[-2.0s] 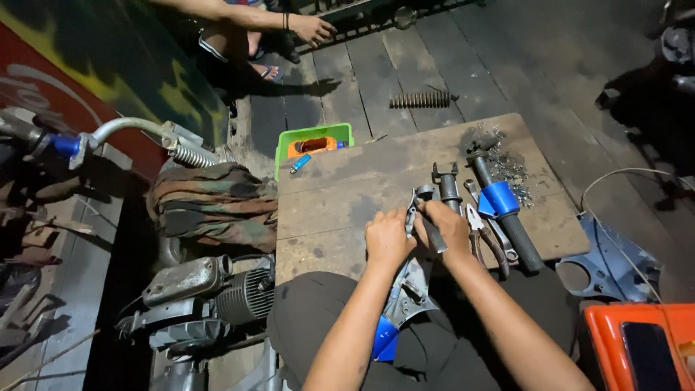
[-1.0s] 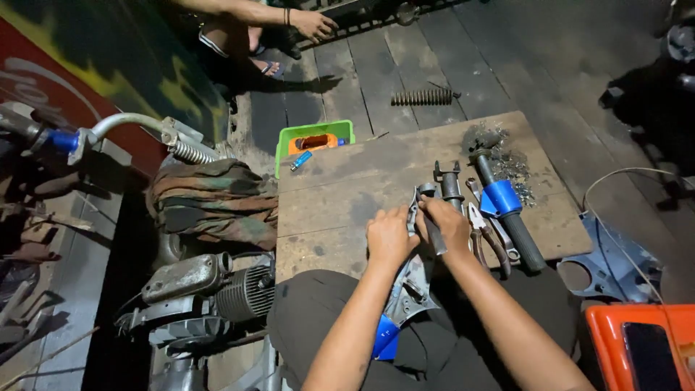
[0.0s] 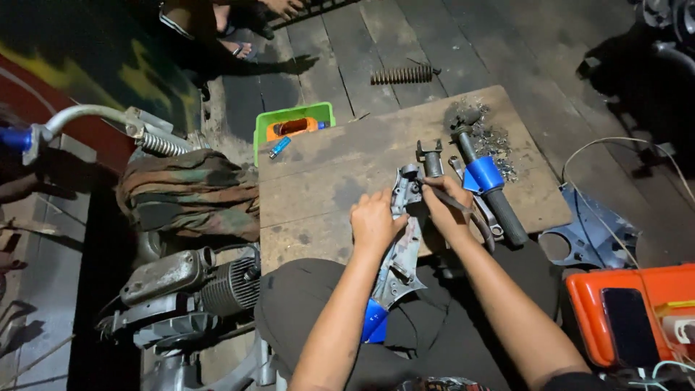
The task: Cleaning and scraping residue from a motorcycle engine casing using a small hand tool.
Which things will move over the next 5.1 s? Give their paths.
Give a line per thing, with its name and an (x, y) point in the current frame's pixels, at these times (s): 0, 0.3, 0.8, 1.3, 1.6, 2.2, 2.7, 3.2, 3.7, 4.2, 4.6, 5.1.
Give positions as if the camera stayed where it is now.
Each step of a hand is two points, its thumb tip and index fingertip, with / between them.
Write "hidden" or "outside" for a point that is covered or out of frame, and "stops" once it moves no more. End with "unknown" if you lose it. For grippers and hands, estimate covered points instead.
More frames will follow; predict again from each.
flat dark metal scraper blade: (447, 201) (447, 187) (443, 169) (438, 171) (439, 170) (441, 174) (445, 176) (446, 173) (445, 178) (432, 193) (425, 187) (427, 207)
right hand: (427, 186)/(426, 180) (425, 187)/(424, 182) (423, 179)/(420, 174) (421, 175)/(420, 174) (424, 173)/(421, 172) (426, 176)/(420, 172) (425, 177)/(423, 177) (425, 176)/(423, 176) (422, 177)/(421, 177) (417, 185)/(416, 185) (413, 180)/(414, 181) (414, 191)/(415, 187)

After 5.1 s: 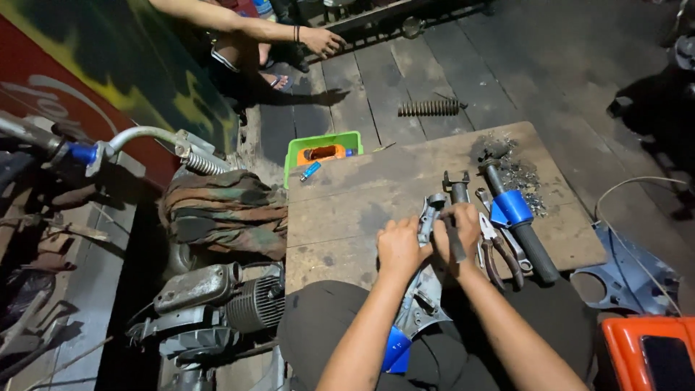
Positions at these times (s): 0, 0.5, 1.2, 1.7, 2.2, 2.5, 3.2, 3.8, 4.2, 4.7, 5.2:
flat dark metal scraper blade: (454, 239) (482, 236) (472, 225) (466, 222) (455, 235) (454, 241) (456, 241) (455, 242) (457, 243) (459, 238) (452, 243)

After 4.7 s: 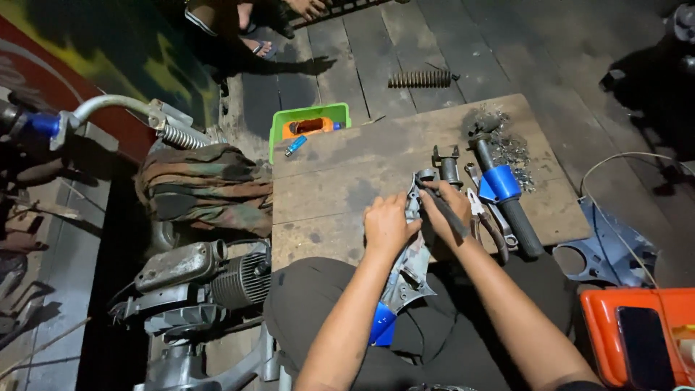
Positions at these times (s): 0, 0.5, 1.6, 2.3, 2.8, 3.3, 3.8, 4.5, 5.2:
flat dark metal scraper blade: (447, 213) (441, 218) (450, 213) (444, 213) (448, 214) (444, 213) (450, 203) (456, 207) (466, 200)

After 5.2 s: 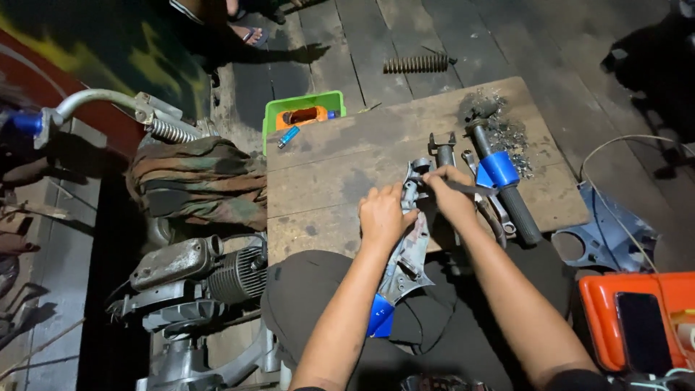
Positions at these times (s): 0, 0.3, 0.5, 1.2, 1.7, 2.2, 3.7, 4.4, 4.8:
flat dark metal scraper blade: (465, 188) (476, 159) (471, 169) (449, 161) (441, 158) (447, 173) (448, 163) (457, 168) (455, 170)
right hand: (427, 174)/(428, 177) (433, 164)/(434, 168) (434, 166)/(435, 168) (422, 160)/(428, 170) (416, 157)/(429, 170) (416, 166)/(425, 173) (418, 176)/(420, 173) stops

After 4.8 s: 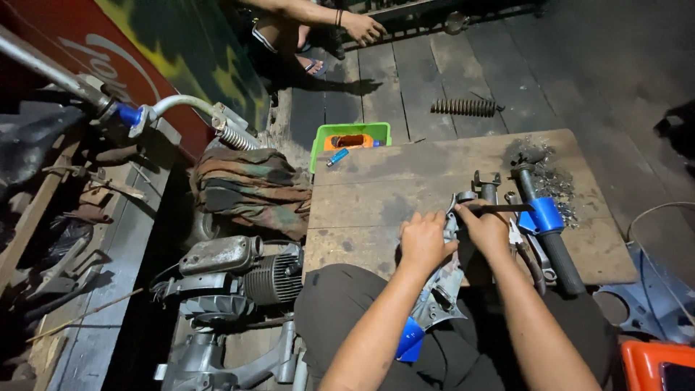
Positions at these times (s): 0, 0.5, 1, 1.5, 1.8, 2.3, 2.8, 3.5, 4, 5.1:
flat dark metal scraper blade: (498, 209) (495, 203) (494, 202) (494, 202) (488, 205) (488, 200) (491, 197) (485, 203) (491, 201) (494, 220)
left hand: (456, 242)/(440, 220) (456, 244)/(442, 221) (455, 244)/(441, 222) (454, 244)/(440, 222) (454, 245)/(441, 221) (455, 247)/(441, 223) (456, 246)/(441, 222) (455, 246)/(441, 218) (455, 247)/(442, 223) (446, 255)/(434, 221)
right hand: (457, 206)/(463, 206) (458, 208)/(459, 206) (457, 208)/(460, 207) (457, 208)/(458, 205) (454, 210)/(454, 207) (457, 210)/(459, 208) (458, 208)/(460, 207) (457, 208)/(460, 208) (458, 209)/(461, 209) (454, 222)/(456, 219)

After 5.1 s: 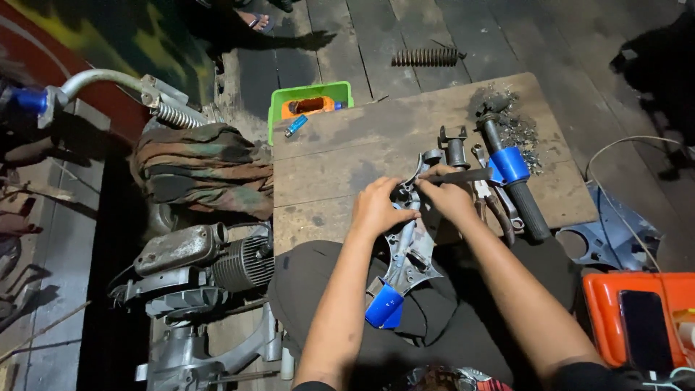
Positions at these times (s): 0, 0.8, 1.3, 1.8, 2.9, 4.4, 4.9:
flat dark metal scraper blade: (458, 177) (449, 169) (449, 166) (445, 164) (437, 177) (458, 149) (440, 171)

